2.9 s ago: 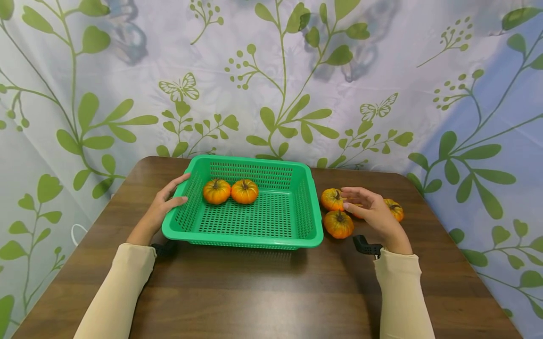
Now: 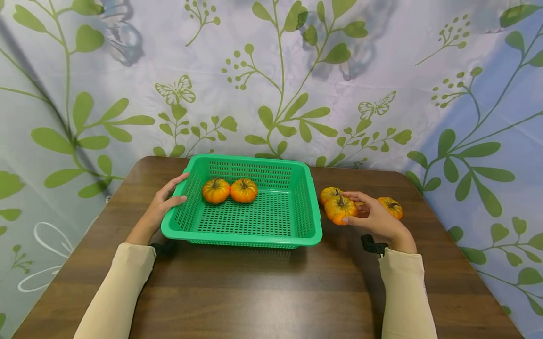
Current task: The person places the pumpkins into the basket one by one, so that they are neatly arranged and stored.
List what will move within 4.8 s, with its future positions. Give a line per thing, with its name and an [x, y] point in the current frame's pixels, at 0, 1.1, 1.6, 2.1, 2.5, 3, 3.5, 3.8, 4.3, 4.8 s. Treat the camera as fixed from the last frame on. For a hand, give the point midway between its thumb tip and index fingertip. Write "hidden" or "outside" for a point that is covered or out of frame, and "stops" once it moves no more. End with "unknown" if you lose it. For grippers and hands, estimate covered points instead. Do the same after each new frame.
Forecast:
small orange pumpkin: [340, 210] [329, 198] [316, 192] [300, 189] [287, 187] [280, 187] [281, 193] [279, 196] [273, 195] [271, 196]
left hand: [190, 184] [190, 184] [190, 184] [189, 185] [190, 185] [189, 192] [192, 203] [192, 202] [190, 193] [191, 188]
right hand: [347, 207] [337, 195] [323, 190] [306, 186] [292, 183] [284, 182] [282, 186] [280, 189] [276, 190] [274, 191]

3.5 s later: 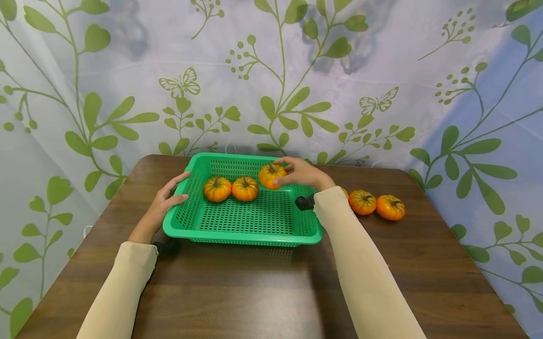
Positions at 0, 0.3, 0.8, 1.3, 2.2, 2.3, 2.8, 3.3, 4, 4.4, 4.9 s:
left hand: [192, 183] [192, 182] [191, 174] stops
right hand: [277, 173] [276, 176] [273, 178] [272, 179] [272, 177] [271, 175] [269, 162] [272, 153] [303, 142] [318, 150] [336, 159]

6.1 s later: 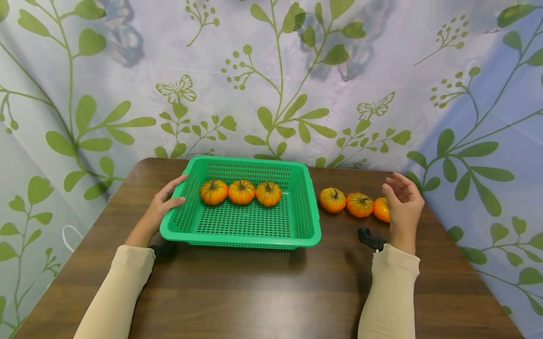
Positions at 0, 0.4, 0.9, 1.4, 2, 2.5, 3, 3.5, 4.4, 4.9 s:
small orange pumpkin: [384, 210] [384, 210] [384, 210] [384, 210] [388, 210] [388, 210] [390, 210] [394, 207] [395, 197] [390, 188]
right hand: [393, 179] [413, 190] [412, 205] [405, 208] [399, 210] [398, 210] [402, 210] [406, 207] [406, 196] [402, 188]

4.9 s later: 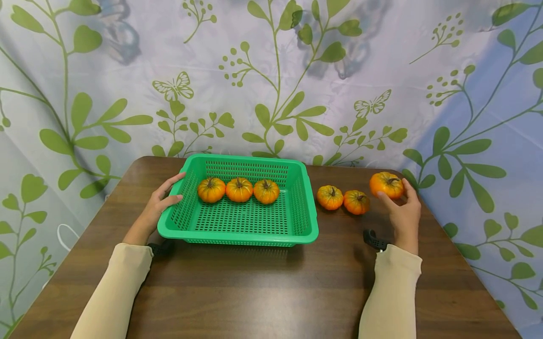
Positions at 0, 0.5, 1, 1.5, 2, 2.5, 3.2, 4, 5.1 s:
small orange pumpkin: [386, 186] [373, 180] [356, 180] [340, 181] [327, 183] [312, 189] [284, 197] [259, 194] [227, 202]
right hand: [398, 185] [385, 178] [366, 177] [351, 179] [336, 180] [321, 186] [291, 194] [264, 190] [233, 197]

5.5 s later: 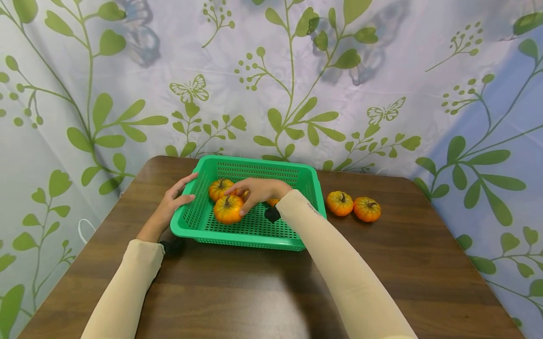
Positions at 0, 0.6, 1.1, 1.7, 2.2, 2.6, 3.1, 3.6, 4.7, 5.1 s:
small orange pumpkin: [229, 209] [221, 218] [214, 216] stops
right hand: [234, 205] [225, 213] [221, 211] [224, 205] [237, 188] [259, 175] [297, 169] [324, 170] [381, 179] [386, 189]

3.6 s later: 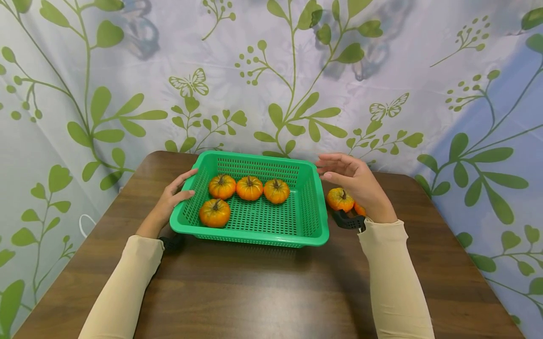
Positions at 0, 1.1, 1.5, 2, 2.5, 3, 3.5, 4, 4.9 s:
small orange pumpkin: [360, 209] [360, 209] [360, 209] [360, 209] [372, 208] [372, 207] [373, 207] [377, 203] [385, 190]
right hand: [325, 167] [382, 177] [388, 187] [387, 200] [380, 206] [380, 206] [381, 205] [385, 202] [388, 188]

